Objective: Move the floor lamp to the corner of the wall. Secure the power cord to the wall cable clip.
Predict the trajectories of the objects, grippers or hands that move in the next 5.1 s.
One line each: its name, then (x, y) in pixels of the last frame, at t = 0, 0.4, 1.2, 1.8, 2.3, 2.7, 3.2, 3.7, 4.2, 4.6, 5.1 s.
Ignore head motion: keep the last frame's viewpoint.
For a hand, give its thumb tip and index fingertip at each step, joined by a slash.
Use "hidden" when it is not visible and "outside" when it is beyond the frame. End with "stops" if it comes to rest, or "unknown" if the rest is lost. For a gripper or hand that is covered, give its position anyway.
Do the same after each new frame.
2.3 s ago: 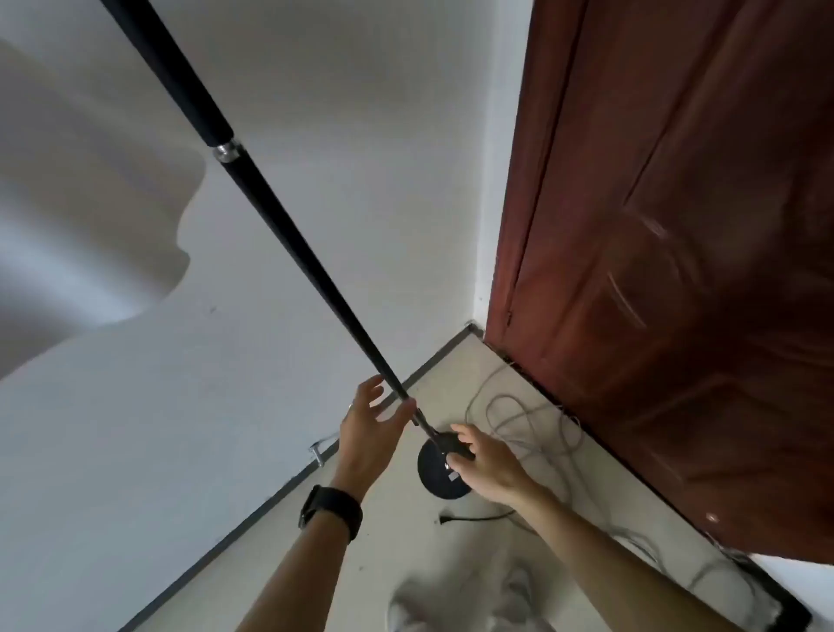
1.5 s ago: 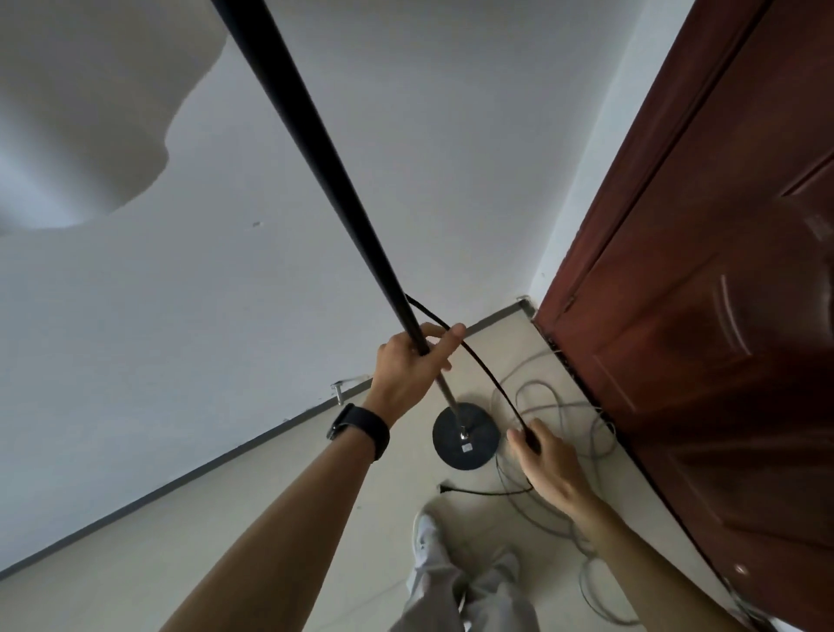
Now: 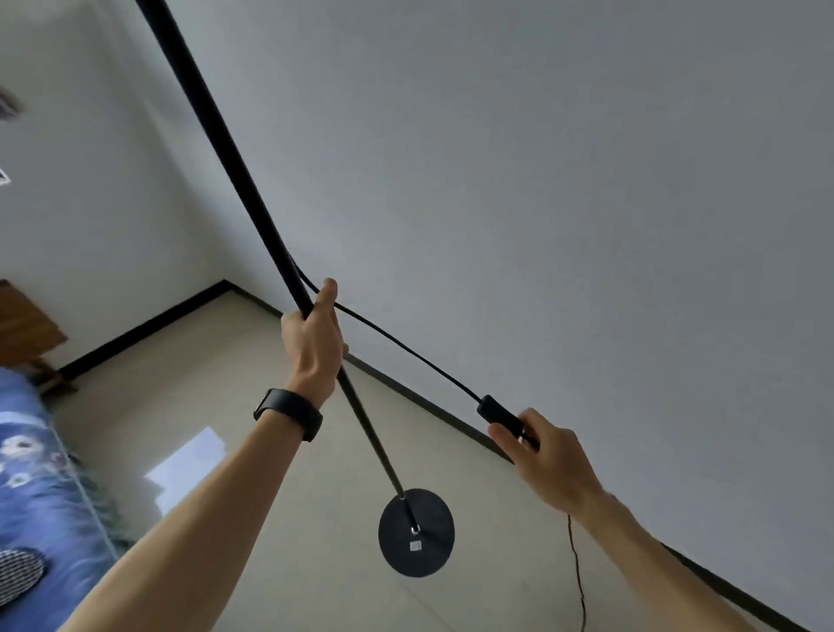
black floor lamp: (300, 297) (157, 251) (59, 207) (75, 152) (102, 142) (133, 162) (150, 177) (172, 214) (202, 260) (199, 260) (194, 260)
black power cord with switch and plug: (511, 422) (344, 318) (205, 223) (146, 212) (144, 193) (172, 202) (184, 218) (203, 246) (223, 281) (225, 268) (219, 261)
left hand: (331, 283)/(323, 328) (178, 241)/(166, 274) (79, 207)/(79, 221) (86, 148)/(81, 159) (108, 136)/(102, 144) (145, 166)/(138, 171) (158, 176)/(152, 182) (182, 212)/(181, 218) (215, 272)/(213, 278) (206, 262)/(206, 270) (205, 268)/(198, 270)
right hand: (492, 429)/(515, 447) (337, 326)/(366, 342) (200, 232)/(219, 238) (132, 219)/(143, 219) (135, 198)/(141, 205) (167, 208)/(177, 214) (184, 225)/(186, 227) (204, 250)/(205, 254) (225, 287)/(227, 288) (229, 275)/(238, 278) (231, 270)/(233, 275)

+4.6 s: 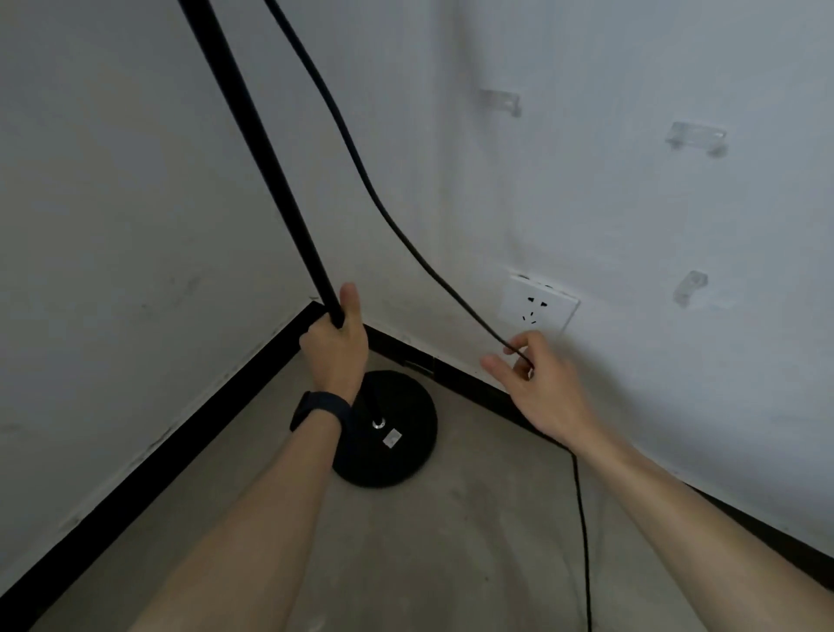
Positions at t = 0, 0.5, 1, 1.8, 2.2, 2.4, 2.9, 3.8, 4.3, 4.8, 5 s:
black floor lamp: (319, 280) (279, 280) (316, 316) stops
black power cord with switch and plug: (482, 323) (471, 289) (522, 257) (506, 96) (504, 99) (504, 100) (546, 117) (647, 140) (657, 136) (651, 135) (640, 141)
left hand: (345, 281)/(355, 327) (335, 312)/(296, 323) (485, 243)/(487, 236) (463, 95)/(450, 103) (457, 83)/(445, 93) (444, 77)/(434, 82) (536, 186)/(587, 183) (570, 134)/(573, 136) (590, 138)/(578, 145) (585, 128)/(578, 134) (566, 161)/(587, 138)
right hand: (486, 351)/(506, 355) (508, 329)/(509, 353) (555, 271)/(542, 281) (562, 69)/(551, 78) (575, 117)/(579, 128) (561, 177)/(548, 186) (603, 235)/(577, 269) (785, 119)/(784, 140) (815, 67)/(813, 84) (721, 248)/(689, 275) (684, 316)/(657, 351)

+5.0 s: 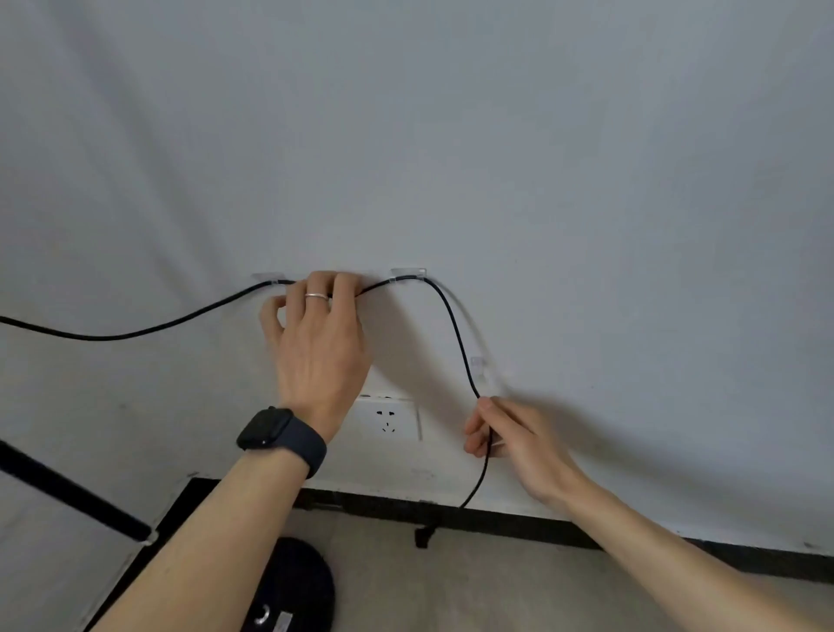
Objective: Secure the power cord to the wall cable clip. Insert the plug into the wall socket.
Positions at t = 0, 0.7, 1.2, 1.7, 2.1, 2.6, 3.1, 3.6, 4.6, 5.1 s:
black power cord with switch and plug: (384, 283) (384, 274) (382, 269) (387, 261) (401, 253) (412, 239) (504, 323) (517, 330) (505, 340) (505, 331)
left hand: (336, 311)/(345, 291) (464, 353)/(468, 361) (450, 379)/(453, 382) (458, 499)/(461, 470) (466, 538)/(481, 532) (416, 520)/(418, 537) (414, 495)/(408, 524) (412, 483)/(399, 482) (392, 473)/(387, 478) (395, 483)/(386, 472)
right hand: (480, 397)/(469, 435) (497, 394)/(500, 429) (512, 436)/(503, 448) (488, 423)/(481, 436) (479, 426)/(471, 439) (444, 493)/(444, 510) (430, 469)/(424, 494) (425, 467)/(426, 496) (464, 474)/(454, 502) (466, 478)/(460, 486)

